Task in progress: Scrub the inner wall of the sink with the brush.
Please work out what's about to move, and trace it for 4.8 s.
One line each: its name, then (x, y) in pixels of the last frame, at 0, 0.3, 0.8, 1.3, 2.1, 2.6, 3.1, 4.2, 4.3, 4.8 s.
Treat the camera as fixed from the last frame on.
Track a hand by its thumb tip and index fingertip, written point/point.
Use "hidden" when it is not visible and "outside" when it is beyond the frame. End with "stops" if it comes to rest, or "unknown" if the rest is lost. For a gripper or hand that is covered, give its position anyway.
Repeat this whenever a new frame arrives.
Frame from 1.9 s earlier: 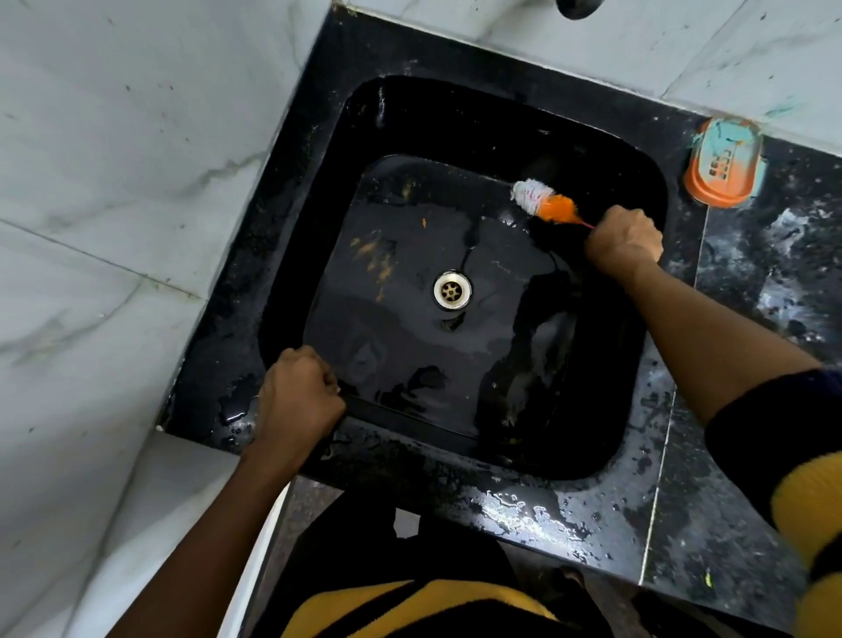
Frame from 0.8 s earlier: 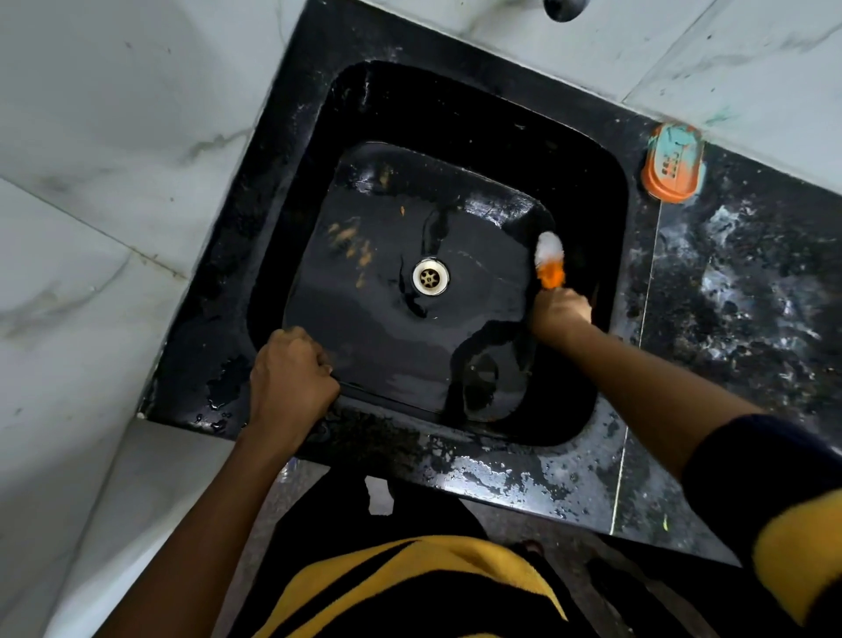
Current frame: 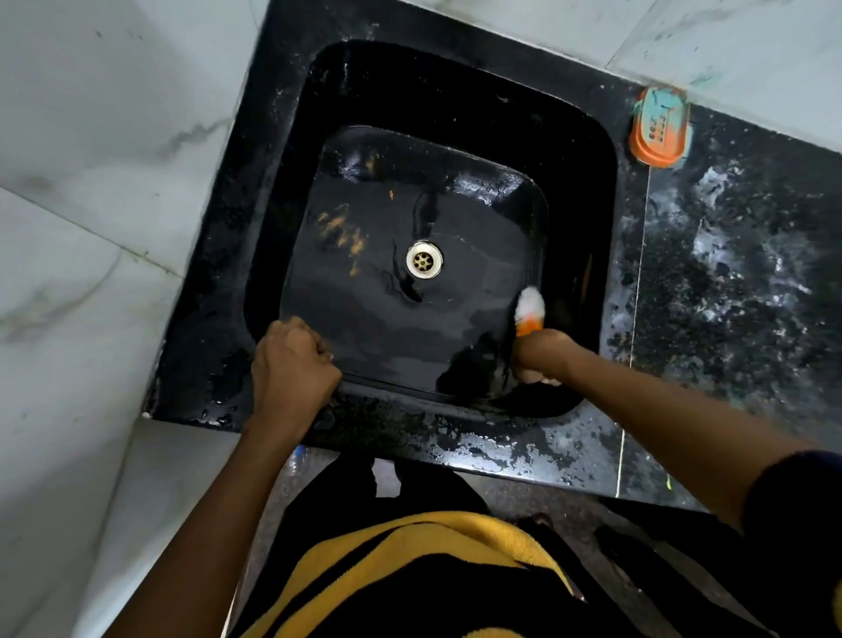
orange and white bottle brush: (529, 326) (534, 389) (562, 340) (457, 380) (342, 356) (382, 366) (535, 357) (357, 289) (350, 332) (386, 214)
right hand: (525, 366)/(530, 369) (591, 386)/(609, 387) (588, 272)/(589, 277) (521, 376)/(517, 370) (394, 378)/(397, 365) (442, 368)/(436, 365) (562, 314)/(567, 327) (409, 311)/(421, 306) (407, 332)/(416, 327) (433, 241)/(439, 242)

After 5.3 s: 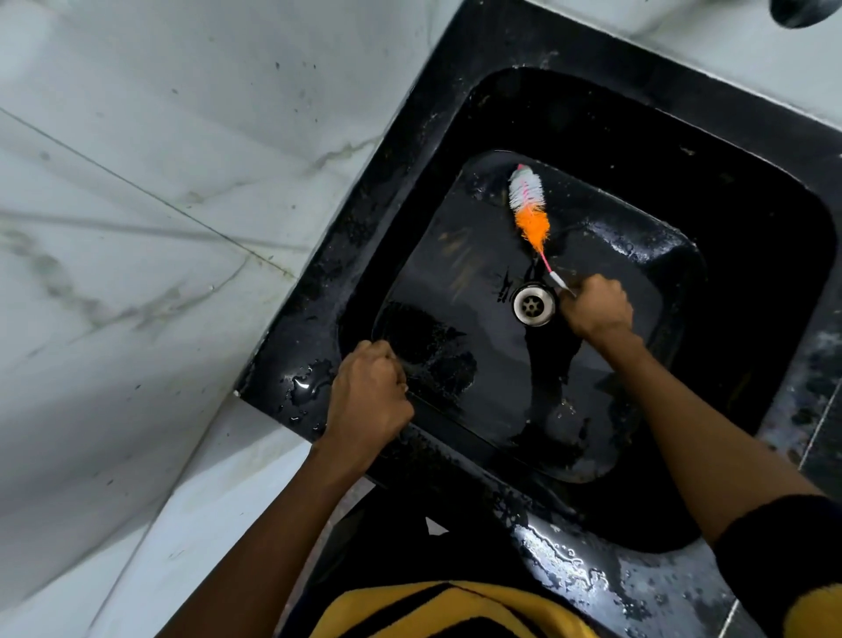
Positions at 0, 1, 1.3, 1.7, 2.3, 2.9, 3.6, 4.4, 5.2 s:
orange and white bottle brush: (534, 229) (540, 229) (525, 244) (482, 250) (547, 203) (537, 253) (521, 263) (528, 303) (518, 326)
right hand: (564, 293)/(575, 304) (558, 293)/(548, 300) (545, 310)/(547, 312) (521, 307)/(518, 315) (569, 259)/(579, 272) (566, 312)/(571, 322) (560, 318)/(567, 329) (577, 357)/(586, 364) (572, 389)/(575, 396)

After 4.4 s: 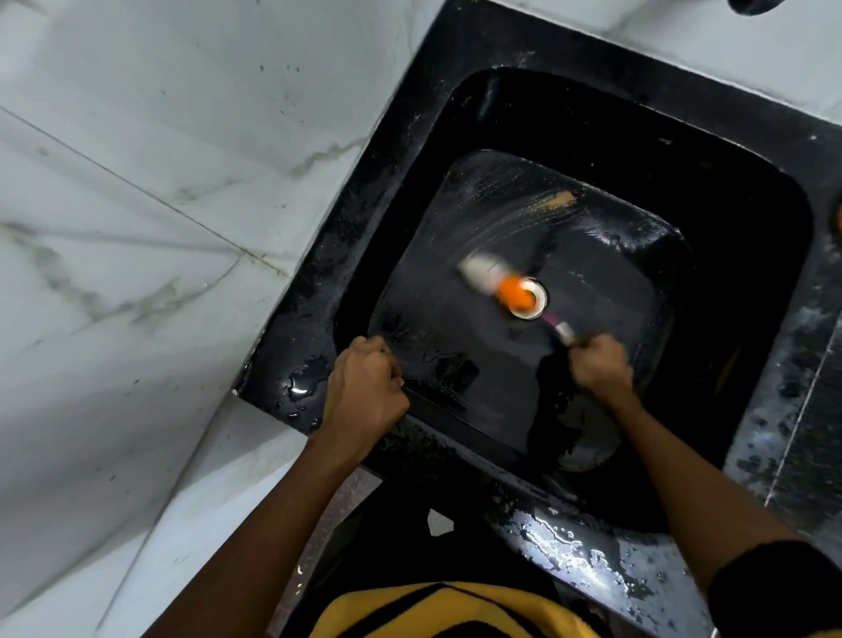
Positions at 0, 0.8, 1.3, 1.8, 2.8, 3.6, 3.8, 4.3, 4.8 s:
orange and white bottle brush: (520, 296) (511, 318) (545, 295) (624, 297) (560, 286) (577, 312) (558, 330) (539, 326) (506, 358)
left hand: (389, 388)/(391, 391) (392, 385)/(393, 386) (393, 381)/(393, 384) (394, 381)/(394, 382) (412, 383)/(414, 373) (408, 382)/(415, 374) stops
right hand: (570, 346)/(580, 353) (566, 377)/(570, 384) (573, 374)/(574, 376) (601, 367)/(608, 378) (562, 355)/(553, 363) (587, 371)/(595, 388) (574, 393)/(579, 403) (596, 372)/(589, 381) (582, 371)/(596, 372)

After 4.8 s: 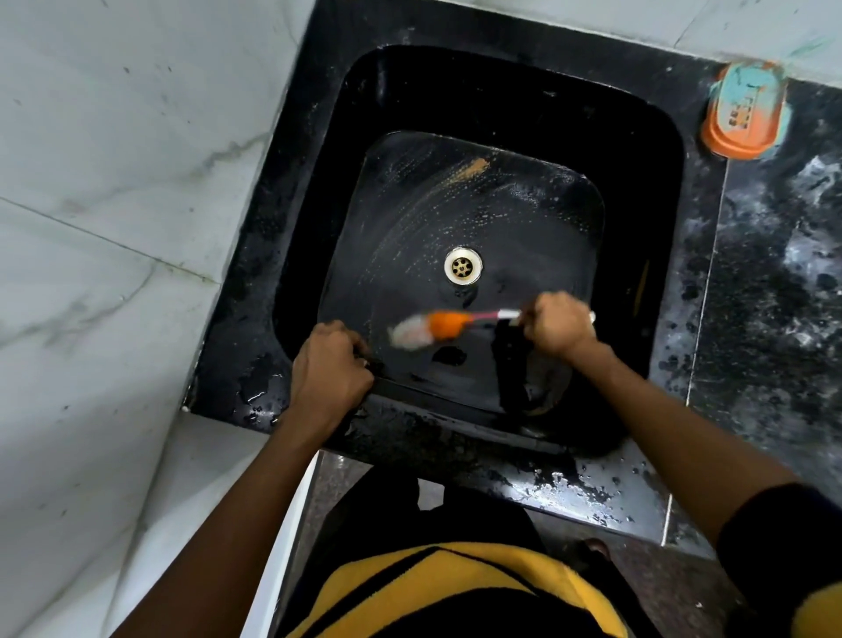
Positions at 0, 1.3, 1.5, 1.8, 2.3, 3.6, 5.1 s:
orange and white bottle brush: (451, 324) (580, 271) (476, 291) (573, 234) (424, 211) (477, 297) (517, 283)
right hand: (521, 319)/(534, 318) (549, 334)/(560, 337) (509, 345)/(514, 347) (544, 298)/(555, 295) (454, 258)/(463, 253) (507, 347)/(520, 343) (462, 316)/(460, 309)

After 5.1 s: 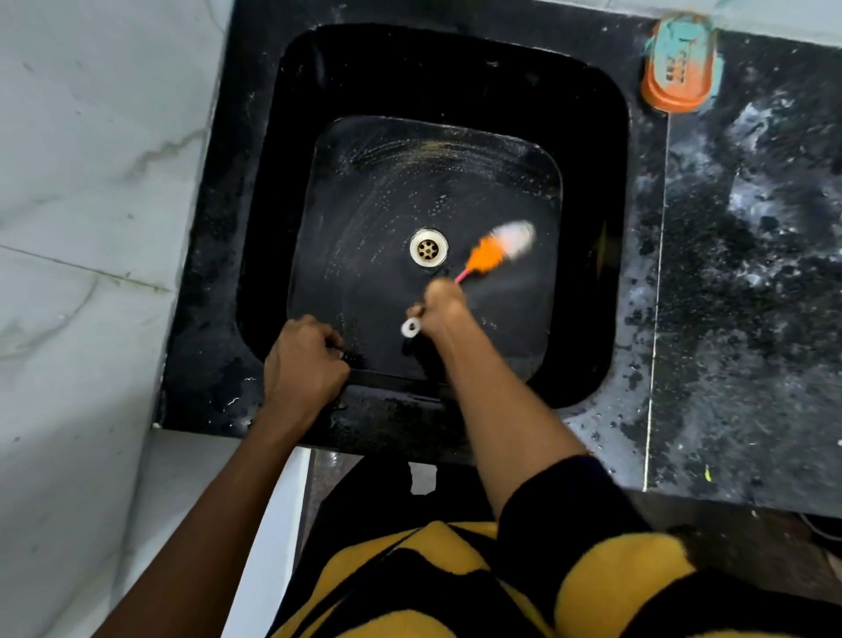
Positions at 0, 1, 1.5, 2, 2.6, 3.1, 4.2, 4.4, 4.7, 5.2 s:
orange and white bottle brush: (483, 258) (507, 274) (527, 290) (548, 319) (525, 342) (529, 335) (448, 297) (513, 240) (446, 272) (443, 284)
right hand: (433, 297)/(430, 290) (566, 219)/(556, 219) (572, 222)/(568, 222) (542, 256)/(549, 257) (565, 282)/(578, 284) (556, 274)/(554, 272) (491, 335)/(504, 332) (527, 294)/(542, 297) (500, 299)/(516, 304) (483, 321)/(499, 347)

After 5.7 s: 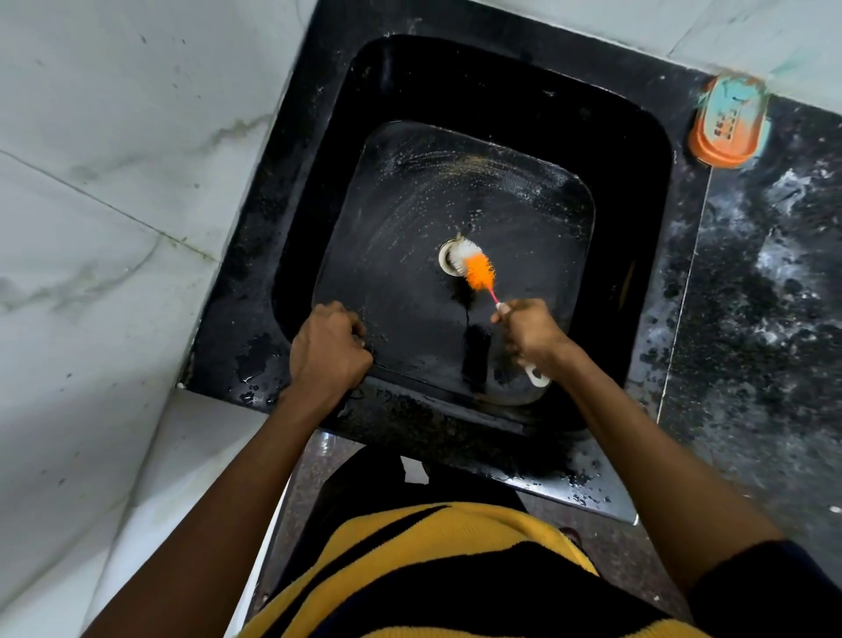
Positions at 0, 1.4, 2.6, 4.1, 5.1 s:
orange and white bottle brush: (480, 275) (431, 330) (495, 299) (522, 300) (481, 262)
left hand: (353, 347)/(361, 337) (353, 349)/(360, 339) (352, 352)/(361, 343) (350, 348)/(362, 339) (478, 349)/(469, 353)
right hand: (504, 307)/(494, 324) (476, 362)/(482, 360) (519, 338)/(536, 340) (529, 340)/(536, 352) (467, 315)/(449, 319)

